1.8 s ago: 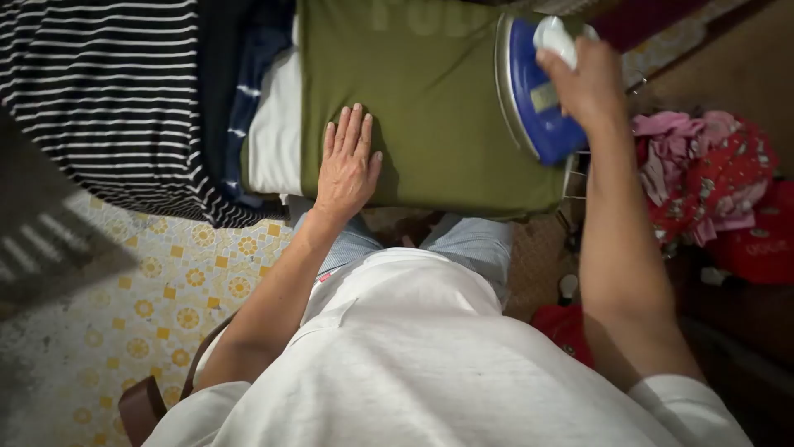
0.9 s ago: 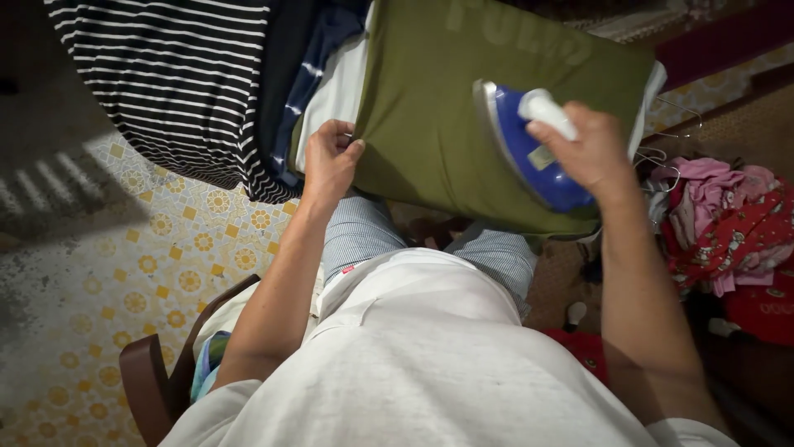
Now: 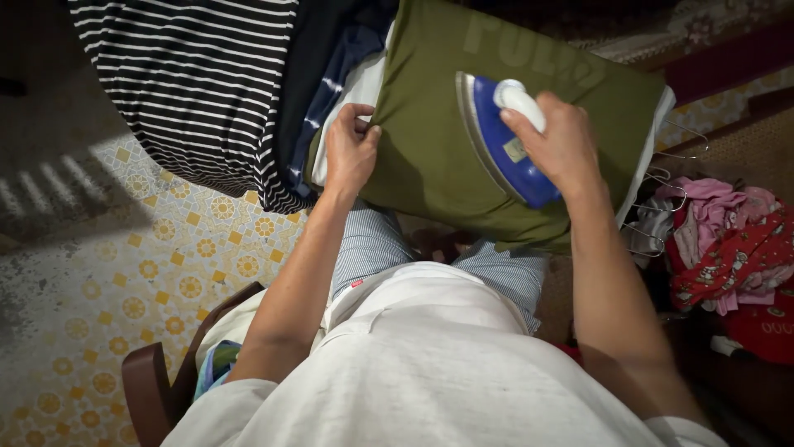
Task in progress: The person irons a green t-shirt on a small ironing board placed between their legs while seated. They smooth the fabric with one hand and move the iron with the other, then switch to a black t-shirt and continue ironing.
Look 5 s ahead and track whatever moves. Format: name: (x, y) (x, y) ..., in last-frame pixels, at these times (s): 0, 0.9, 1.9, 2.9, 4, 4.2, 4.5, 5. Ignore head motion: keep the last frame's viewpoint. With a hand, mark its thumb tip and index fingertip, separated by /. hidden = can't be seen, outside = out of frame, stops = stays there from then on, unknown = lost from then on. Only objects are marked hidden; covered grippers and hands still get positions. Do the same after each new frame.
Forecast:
blue iron with white handle: (511, 139) (474, 146) (705, 189) (784, 277) outside outside stops
olive green t-shirt: (496, 124) (482, 135) (506, 130) (506, 130) (506, 130) (506, 130) (506, 130) (514, 133)
left hand: (374, 127)/(369, 111) (355, 170)/(344, 143) (452, 164)/(456, 122) (502, 188)/(516, 144) (528, 202)/(552, 167) (519, 185)/(538, 155) (446, 136)/(463, 105) (413, 115)/(403, 66)
right hand: (503, 114)/(531, 121) (497, 112)/(513, 114) (597, 136)/(618, 137) (575, 231)/(605, 228) (687, 175)/(703, 184) (656, 168)/(692, 166) (628, 165)/(649, 158) (634, 155)/(649, 151)

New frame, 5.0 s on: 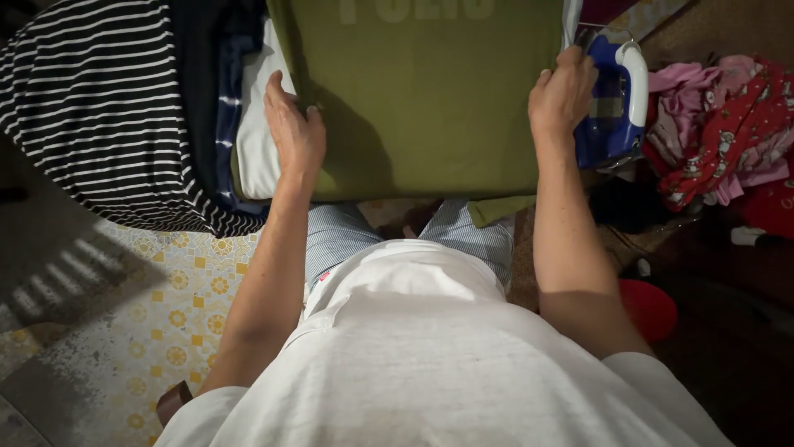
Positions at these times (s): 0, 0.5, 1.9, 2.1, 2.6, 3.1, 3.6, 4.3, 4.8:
blue iron with white handle: (610, 99) (610, 99) (675, 78) (732, 52) (678, 64) outside (626, 8) (656, 74) (480, 67)
olive green t-shirt: (422, 93) (410, 103) (414, 102) (414, 89) (418, 103) (411, 107) (413, 107) (402, 93) (412, 93)
left hand: (308, 112)/(274, 70) (250, 134)/(279, 115) (530, 31)/outside outside (471, 7)/outside (453, 20)/outside (470, 26)/outside outside (406, 118)/(394, 65)
right hand: (549, 71)/(561, 62) (551, 86)/(563, 79) (639, 81)/(644, 74) (669, 84)/(678, 68) (613, 97)/(619, 100) (547, 5)/outside (582, 26)/(591, 32) (617, 103)/(615, 109) (491, 90)/(493, 99)

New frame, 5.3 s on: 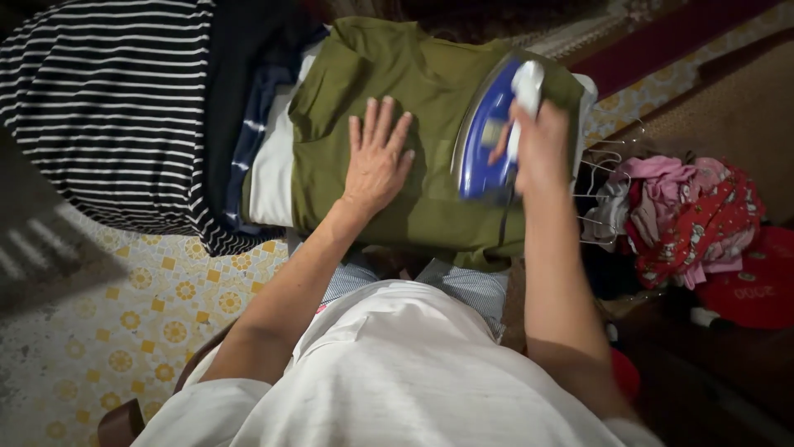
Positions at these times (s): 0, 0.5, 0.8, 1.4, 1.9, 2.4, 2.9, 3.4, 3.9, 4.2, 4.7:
blue iron with white handle: (495, 129) (415, 147) (403, 145) (337, 90) (391, 122) (297, 109) (418, 154) (355, 177) (604, 173) (624, 171) (623, 175)
olive green t-shirt: (428, 143) (421, 145) (410, 148) (411, 157) (402, 143) (408, 149) (402, 133) (414, 124) (481, 144) (516, 142) (532, 132)
left hand: (408, 155)/(403, 111) (306, 85)/(292, 70) (325, 74)/(310, 70) (281, 50)/(282, 31) (286, 113)/(265, 60) (300, 166)/(284, 164) (302, 182)/(291, 174) (300, 193)/(298, 182) (445, 171)/(460, 138) (511, 197)/(544, 153) (546, 179)/(589, 144)
right hand: (513, 103)/(512, 116) (435, 128)/(440, 136) (426, 129)/(430, 136) (356, 58)/(365, 73) (417, 109)/(422, 114) (315, 91)/(329, 93) (436, 146)/(437, 139) (364, 169)/(376, 166) (609, 150)/(609, 158) (635, 147)/(630, 155) (626, 157)/(633, 159)

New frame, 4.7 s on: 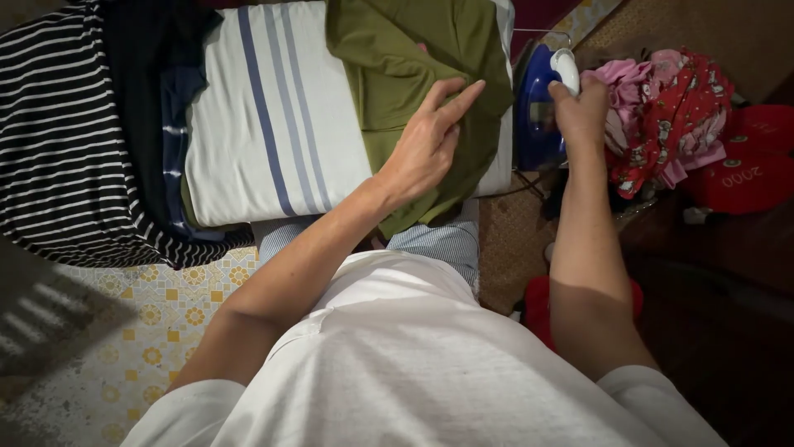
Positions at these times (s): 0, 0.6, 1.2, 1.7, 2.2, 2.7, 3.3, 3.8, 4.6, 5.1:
olive green t-shirt: (422, 87) (427, 94) (419, 120) (237, 163) (368, 111) (390, 100) (421, 107) outside (390, 106) (352, 101)
left hand: (447, 134)/(478, 85) (380, 124)/(385, 119) (386, 167)/(385, 156) (112, 163)/(113, 146) outside (309, 163)/(311, 160) (314, 159)/(349, 141) (169, 30)/outside (313, 66)/(293, 26) outside
right hand: (552, 84)/(562, 84) (408, 166)/(404, 151) (343, 230)/(328, 208) (369, 229)/(361, 220) (438, 130)/(429, 123) (456, 150)/(449, 156) (544, 114)/(540, 66) outside (478, 82)/(482, 56) (479, 140)/(468, 128)

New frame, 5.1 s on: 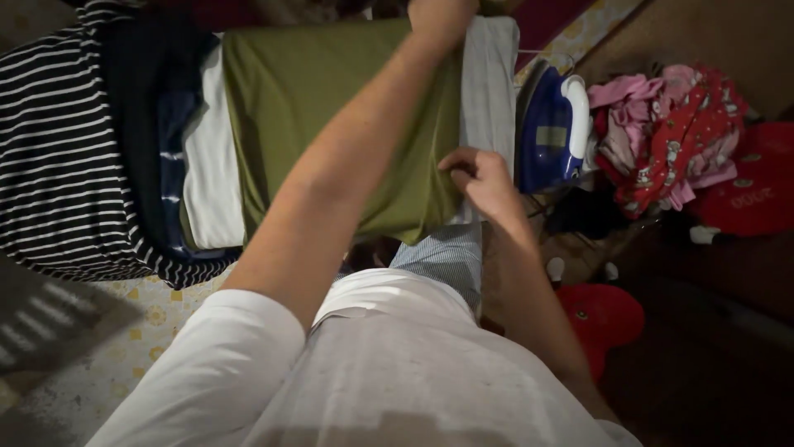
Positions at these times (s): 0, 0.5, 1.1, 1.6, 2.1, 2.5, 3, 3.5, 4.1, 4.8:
blue iron with white handle: (552, 130) (552, 130) (547, 130) (443, 142) (431, 116) (325, 87) (362, 99) (286, 184) (415, 72) (451, 138)
olive green t-shirt: (341, 124) (363, 117) (357, 135) (357, 135) (336, 134) (330, 140) (302, 142) (310, 133) stops
left hand: (460, 5)/(460, 4) (482, 58)/(482, 19) (438, 186)/(443, 138) (224, 120)/(189, 103) (192, 98)/(167, 45) (201, 121)/(143, 85) (182, 188)/(186, 192) (156, 204)/(150, 192) (301, 176)/(273, 138) (302, 173)/(281, 134)
right hand: (460, 169)/(449, 157) (537, 155)/(541, 139) (548, 120)/(560, 112) (409, 130)/(427, 130) (371, 104)/(388, 103) (243, 86)/(264, 71) (283, 96)/(302, 85) (205, 197)/(223, 177) (355, 70)/(368, 48) (418, 133)/(443, 118)

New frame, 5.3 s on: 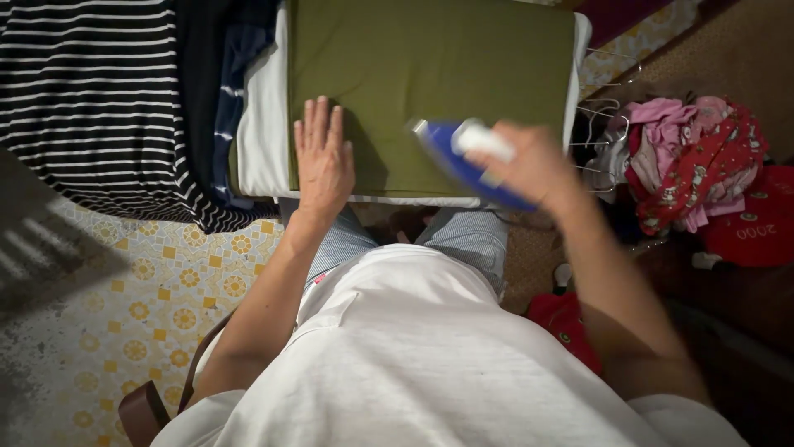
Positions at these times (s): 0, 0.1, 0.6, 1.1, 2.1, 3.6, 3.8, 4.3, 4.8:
blue iron with white handle: (473, 164) (426, 176) (409, 58) (343, 158) (618, 134) (596, 129) stops
olive green t-shirt: (428, 97) (428, 97) (428, 97) (428, 97) (428, 97) (436, 82) (435, 43) (401, 121) (403, 136)
left hand: (344, 145)/(333, 106) (324, 147)/(306, 108) (288, 155)/(271, 109) (292, 141)/(294, 113) (448, 162)/(464, 144) (312, 94)/(295, 71) (289, 1)/outside (239, 173)/(256, 156) (263, 215)/(269, 219)
right hand: (470, 157)/(488, 144) (436, 175)/(456, 157) (407, 31)/(434, 30) (356, 166)/(384, 147) (624, 97)/(628, 115) (568, 97)/(576, 98) (609, 10)/(619, 1) (537, 136)/(538, 148) (500, 168)/(510, 177)

